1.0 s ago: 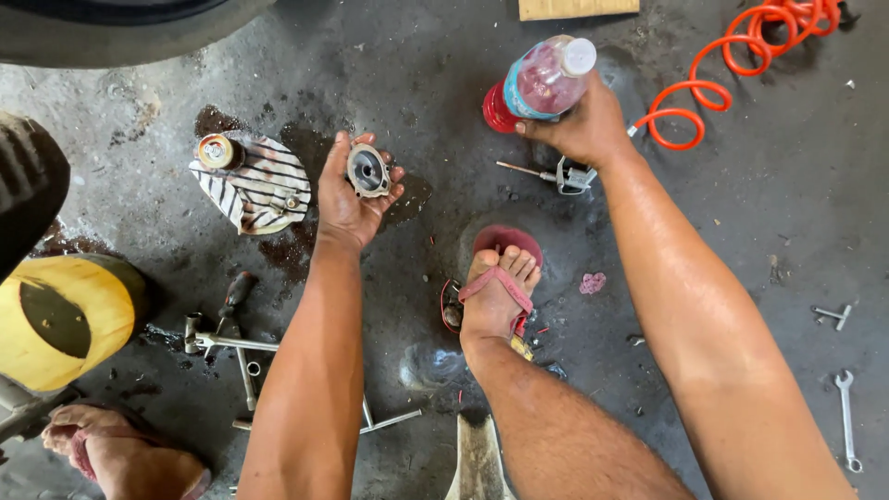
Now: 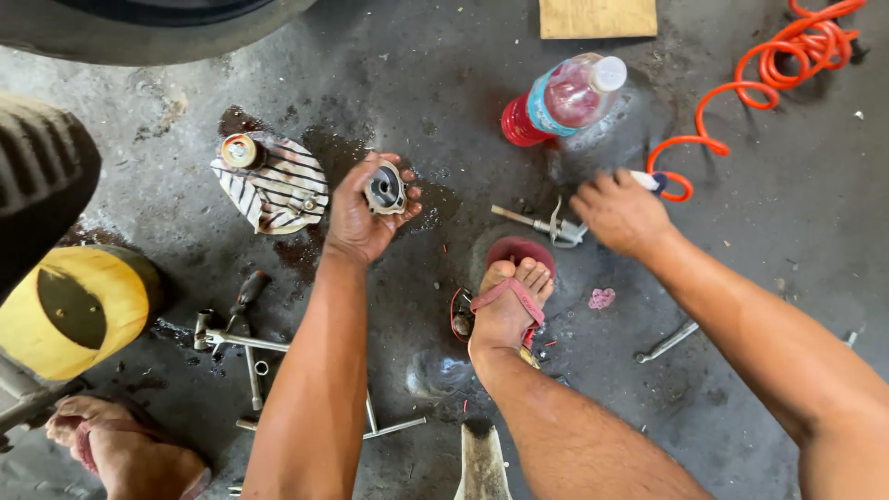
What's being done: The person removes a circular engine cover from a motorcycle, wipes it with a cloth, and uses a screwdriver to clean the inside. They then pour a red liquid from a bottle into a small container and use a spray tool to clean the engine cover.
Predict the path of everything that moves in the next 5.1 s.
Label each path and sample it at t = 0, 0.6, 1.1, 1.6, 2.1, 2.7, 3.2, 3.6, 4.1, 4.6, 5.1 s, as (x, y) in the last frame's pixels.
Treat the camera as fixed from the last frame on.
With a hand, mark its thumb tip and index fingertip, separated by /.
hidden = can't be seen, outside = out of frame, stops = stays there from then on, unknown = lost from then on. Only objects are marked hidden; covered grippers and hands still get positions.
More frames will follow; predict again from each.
round metal engine cover: (385, 189) (456, 164) (436, 133) (454, 137) (433, 152) (451, 167) (471, 143) (450, 165) (426, 162) stops
metal air blow gun with orange coiled hose: (567, 229) (559, 243) (528, 225) (533, 228) (526, 234) (518, 235) (523, 228) (523, 232) (516, 232) (508, 230) (508, 226)
left hand: (375, 157)/(394, 159) (467, 178)/(456, 154) (452, 151)/(429, 128) (465, 158)/(454, 126) (443, 130)/(437, 126) (469, 140)/(471, 135) (478, 167)/(482, 146) (476, 146)/(471, 148) (435, 133)/(432, 132) (438, 135)/(438, 130) (430, 121)/(436, 134)
right hand: (585, 210)/(582, 208) (583, 246)/(564, 213) (548, 226)/(542, 203) (550, 230)/(552, 212) (529, 252)/(525, 205) (520, 251)/(512, 212) (518, 243)/(531, 209) (533, 246)/(526, 211) (530, 252)/(517, 209) (507, 248)/(507, 216) (508, 241)/(510, 216)

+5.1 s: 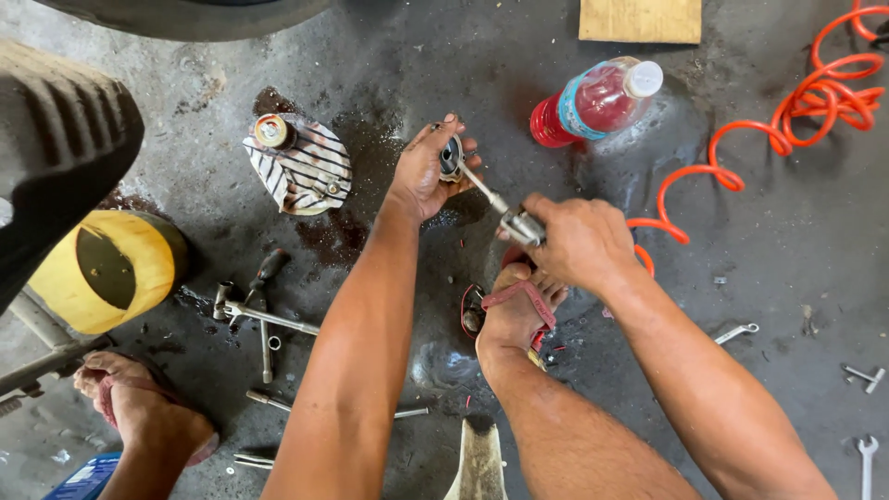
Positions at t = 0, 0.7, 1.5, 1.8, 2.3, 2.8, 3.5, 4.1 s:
round metal engine cover: (450, 156) (442, 177) (443, 180) (441, 181) (395, 226) (254, 451) outside hidden
metal air blow gun with orange coiled hose: (522, 226) (533, 269) (529, 267) (527, 268) (614, 262) (682, 386) hidden hidden
blue and white cloth: hidden hidden hidden hidden hidden (773, 276) outside outside
left hand: (453, 116)/(459, 130) (434, 138)/(447, 146) (446, 153)/(444, 148) (445, 149)/(445, 146) (359, 188)/(408, 182) (169, 431)/(259, 396) outside outside
right hand: (521, 242)/(526, 217) (550, 287)/(537, 248) (537, 280)/(541, 249) (544, 286)/(530, 243) (637, 274)/(617, 234) (845, 269)/(838, 254) outside outside

